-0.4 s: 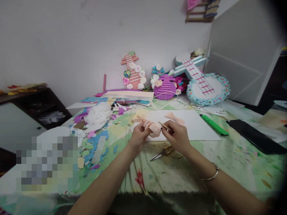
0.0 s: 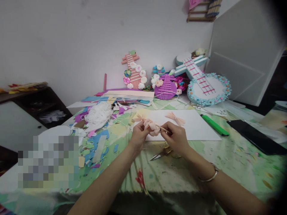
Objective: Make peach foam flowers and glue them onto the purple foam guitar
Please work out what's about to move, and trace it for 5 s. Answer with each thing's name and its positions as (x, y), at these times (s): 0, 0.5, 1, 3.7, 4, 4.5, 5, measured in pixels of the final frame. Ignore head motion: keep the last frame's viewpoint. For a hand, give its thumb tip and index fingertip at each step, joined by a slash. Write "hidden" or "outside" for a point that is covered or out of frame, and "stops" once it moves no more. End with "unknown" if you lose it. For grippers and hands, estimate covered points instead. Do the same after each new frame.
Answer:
peach foam flower: (152, 128) (152, 128) (149, 129) (169, 141) (180, 140) (134, 117) (138, 120)
thin wooden stick: (163, 129) (162, 131) (169, 123) (221, 147) stops
purple foam guitar: (165, 88) (165, 88) (165, 88) (176, 76) (182, 83) (162, 109) (161, 112)
left hand: (155, 126)/(153, 124) (155, 127)/(153, 122) (150, 125)/(149, 124) (175, 138)/(168, 135) (186, 140)/(180, 134) (136, 117)/(131, 112) (139, 119)/(134, 114)
right hand: (163, 132)/(162, 132) (162, 132)/(161, 134) (168, 126)/(164, 125) (185, 84)/(186, 87) (193, 99)/(194, 100) (176, 118)/(174, 117) (175, 121)/(174, 122)

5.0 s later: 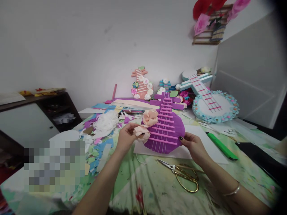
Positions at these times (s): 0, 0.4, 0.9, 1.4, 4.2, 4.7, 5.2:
peach foam flower: (142, 133) (141, 134) (142, 137) (141, 141) (146, 146) stops
purple foam guitar: (165, 127) (163, 130) (161, 137) (158, 145) (168, 152) (167, 157) (166, 159)
blue hot glue gun: hidden hidden hidden outside (185, 128) (183, 146) (177, 148)
left hand: (144, 133)/(139, 127) (141, 134)/(138, 126) (144, 134)/(140, 130) (145, 138)/(142, 137) (151, 144)/(150, 144) (149, 142)/(148, 141) (150, 145)/(150, 142)
right hand: (178, 138)/(178, 138) (177, 141)/(175, 138) (178, 142)/(175, 138) (186, 168)/(184, 161) (183, 139)/(178, 142) (182, 157)/(183, 158) (175, 159)/(171, 155)

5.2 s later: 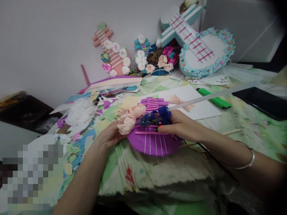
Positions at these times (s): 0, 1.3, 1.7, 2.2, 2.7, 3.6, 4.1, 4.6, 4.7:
left hand: (130, 124)/(131, 120) (130, 125)/(131, 121) (131, 123)/(132, 120) (130, 125)/(131, 121) (130, 125)/(131, 121) (133, 123)/(132, 125) (134, 122)/(134, 124) (133, 123)/(132, 127) (134, 124)/(133, 127)
right hand: (158, 130)/(154, 127) (154, 132)/(154, 131) (156, 134)/(156, 131) (155, 133)/(155, 128) (156, 131)/(158, 129) (159, 130)/(163, 128) (162, 128)/(164, 127) (163, 130)/(162, 128) (163, 131)/(162, 129)

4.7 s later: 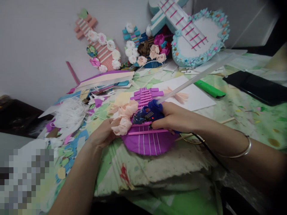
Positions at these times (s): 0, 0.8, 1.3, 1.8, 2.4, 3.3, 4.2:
peach foam flower: (121, 125) (121, 125) (121, 125) (121, 125) (122, 125) (123, 126) (127, 123)
purple foam guitar: (147, 129) (147, 129) (147, 129) (147, 129) (148, 129) (148, 127) (154, 127)
blue hot glue gun: (150, 113) (148, 114) (148, 114) (150, 114) (153, 112) (159, 102) (180, 76)
left hand: (125, 121)/(125, 124) (125, 120)/(124, 124) (125, 121)/(126, 123) (125, 120)/(124, 123) (127, 121)/(127, 123) (127, 120)/(129, 120) (127, 142)/(131, 116)
right hand: (155, 126)/(154, 124) (153, 127)/(159, 126) (152, 127)/(160, 126) (154, 127)/(161, 126) (157, 126)/(162, 125) (159, 119)/(159, 117) (169, 90)/(168, 92)

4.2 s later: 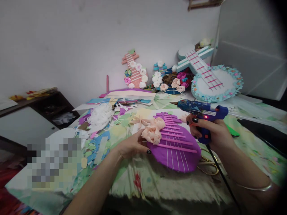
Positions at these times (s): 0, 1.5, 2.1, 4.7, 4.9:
peach foam flower: (151, 135) (143, 114) (147, 112) (147, 113) (148, 114)
purple foam guitar: (174, 145) (156, 117) (159, 115) (153, 118) (154, 118)
blue hot glue gun: (203, 113) (187, 113) (193, 110) hidden (182, 121)
left hand: (150, 150)/(154, 131) (160, 131)/(154, 129) (149, 122)/(155, 119) (150, 119)/(150, 113) (149, 119)/(152, 110)
right hand: (193, 120)/(192, 121) (180, 119)/(176, 115) (186, 114)/(181, 112) unknown

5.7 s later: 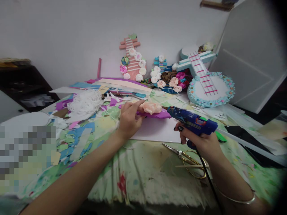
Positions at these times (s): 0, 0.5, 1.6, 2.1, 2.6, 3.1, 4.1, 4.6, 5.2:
peach foam flower: (144, 107) (141, 104) (138, 101) (130, 103) (131, 105) (131, 105) (131, 106) (134, 107) (134, 108)
purple foam guitar: (152, 113) (149, 111) (145, 112) (139, 112) (136, 113) (136, 113) (137, 113) (141, 115) (142, 114)
blue hot glue gun: (193, 122) (192, 121) (228, 158) (218, 157) (197, 155) (197, 155) (197, 155) hidden hidden
left hand: (143, 114)/(144, 102) (138, 110)/(139, 101) (133, 109)/(133, 101) (136, 112)/(136, 106) (136, 113)/(137, 109) (135, 114)/(137, 108) (137, 113)/(136, 109) (139, 116)/(140, 111) (139, 116)/(140, 111)
right hand: (180, 128)/(180, 129) (187, 128)/(194, 126) (222, 157)/(233, 164) (157, 105)/(151, 96) (150, 118)/(144, 93) (151, 119)/(142, 94) (148, 120)/(141, 99) (154, 118)/(146, 100) (156, 118)/(152, 98)

